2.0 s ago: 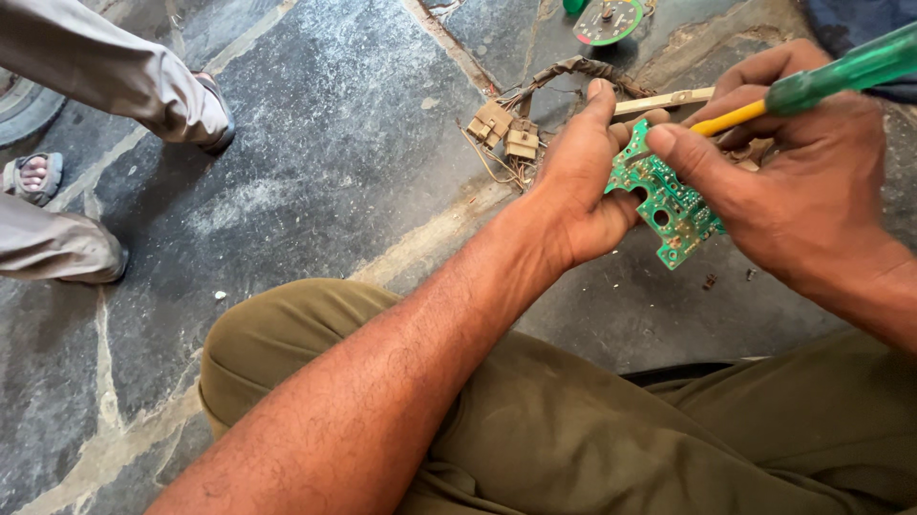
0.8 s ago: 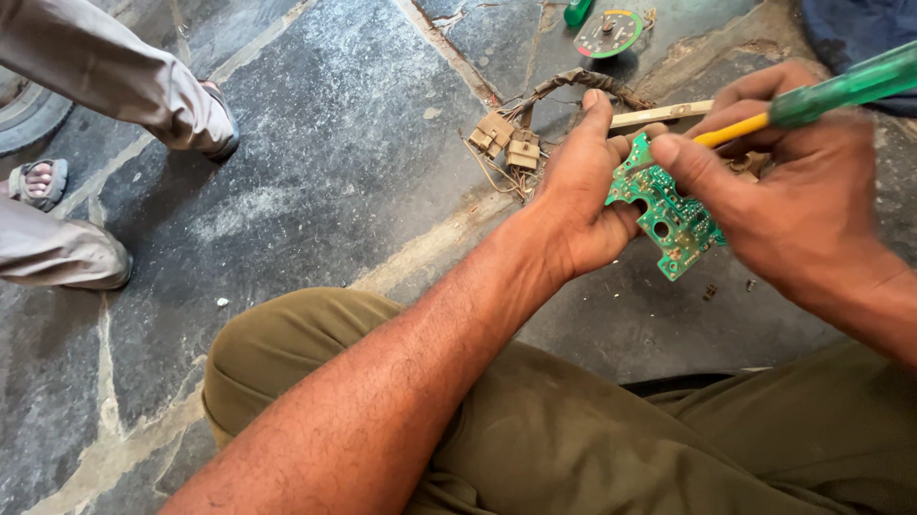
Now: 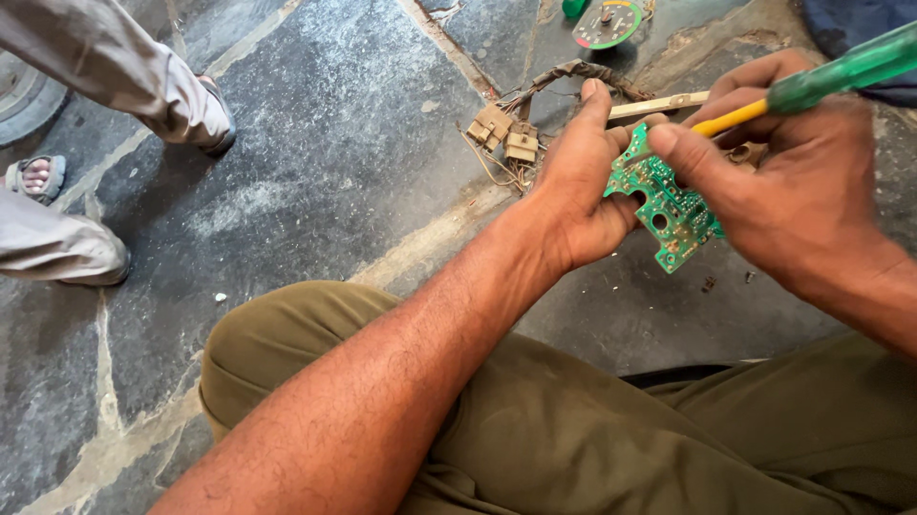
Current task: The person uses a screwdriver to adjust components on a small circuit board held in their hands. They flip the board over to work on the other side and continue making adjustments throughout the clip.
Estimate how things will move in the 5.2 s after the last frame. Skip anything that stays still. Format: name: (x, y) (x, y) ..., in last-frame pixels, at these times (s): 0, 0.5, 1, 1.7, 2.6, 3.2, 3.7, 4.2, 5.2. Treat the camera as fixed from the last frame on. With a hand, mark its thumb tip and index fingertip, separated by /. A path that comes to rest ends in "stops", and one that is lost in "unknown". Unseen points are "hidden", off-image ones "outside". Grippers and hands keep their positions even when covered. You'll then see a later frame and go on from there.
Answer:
screwdriver with green handle and yellow shaft: (781, 99) (794, 84) (782, 99) (784, 101) (783, 98) (792, 82) (785, 93) (798, 82) (787, 94)
right hand: (660, 132)/(708, 119) (674, 121)/(716, 105) (660, 131)/(704, 121) (663, 135)/(699, 127) (668, 137)/(704, 126) (676, 129)/(704, 133) (662, 131)/(695, 126) (678, 126)/(717, 111) (674, 129)/(722, 104)

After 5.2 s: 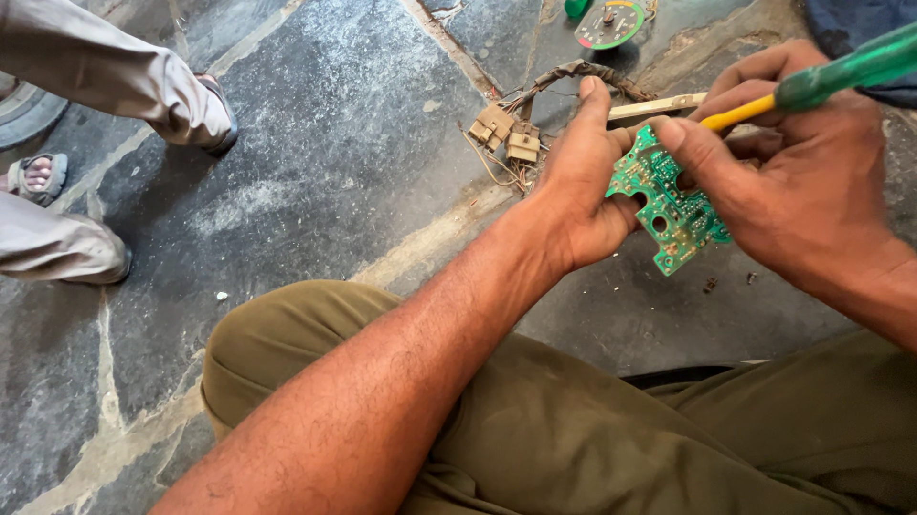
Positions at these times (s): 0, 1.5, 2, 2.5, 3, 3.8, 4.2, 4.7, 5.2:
right hand: (675, 130)/(722, 104) (680, 130)/(717, 110) (675, 131)/(712, 114) (671, 132)/(695, 135) (679, 132)/(700, 140) (675, 124)/(694, 132) (673, 126)/(706, 114) (669, 127)/(698, 117) (665, 130)/(698, 119)

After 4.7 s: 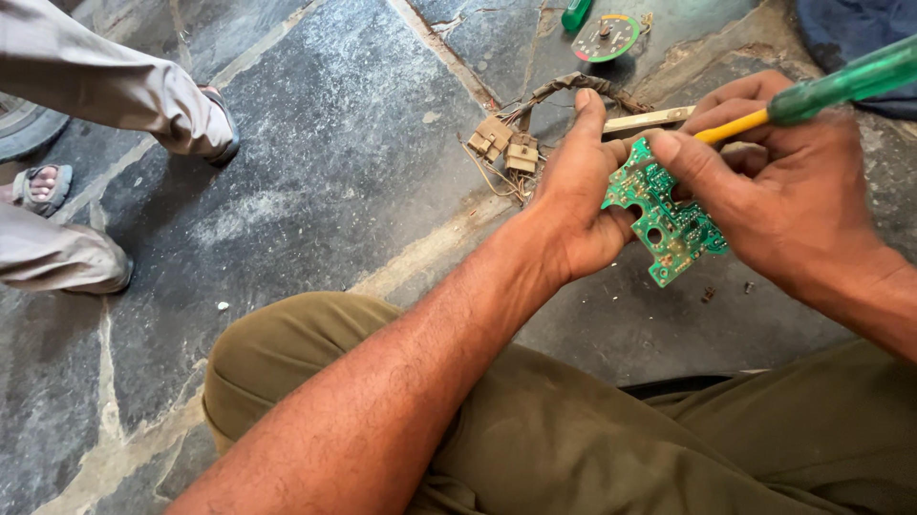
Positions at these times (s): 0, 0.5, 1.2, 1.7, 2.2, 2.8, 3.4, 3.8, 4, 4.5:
screwdriver with green handle and yellow shaft: (781, 109) (776, 109) (773, 110) (775, 113) (774, 114) (773, 122) (763, 124) stops
left hand: (583, 94)/(678, 137) (582, 93)/(675, 137) (579, 96)/(673, 139) (578, 93)/(675, 138) (578, 96)/(677, 138) (575, 94)/(673, 140) (573, 94)/(669, 139) (569, 91)/(667, 139) stops
right hand: (663, 141)/(692, 130) (659, 144)/(691, 132) (657, 148)/(690, 137) (659, 143)/(692, 138) (659, 150)/(686, 142) (662, 160)/(671, 148) (655, 169)/(662, 161) (654, 164)/(667, 153) (651, 159)/(667, 147) (646, 164)/(653, 153)

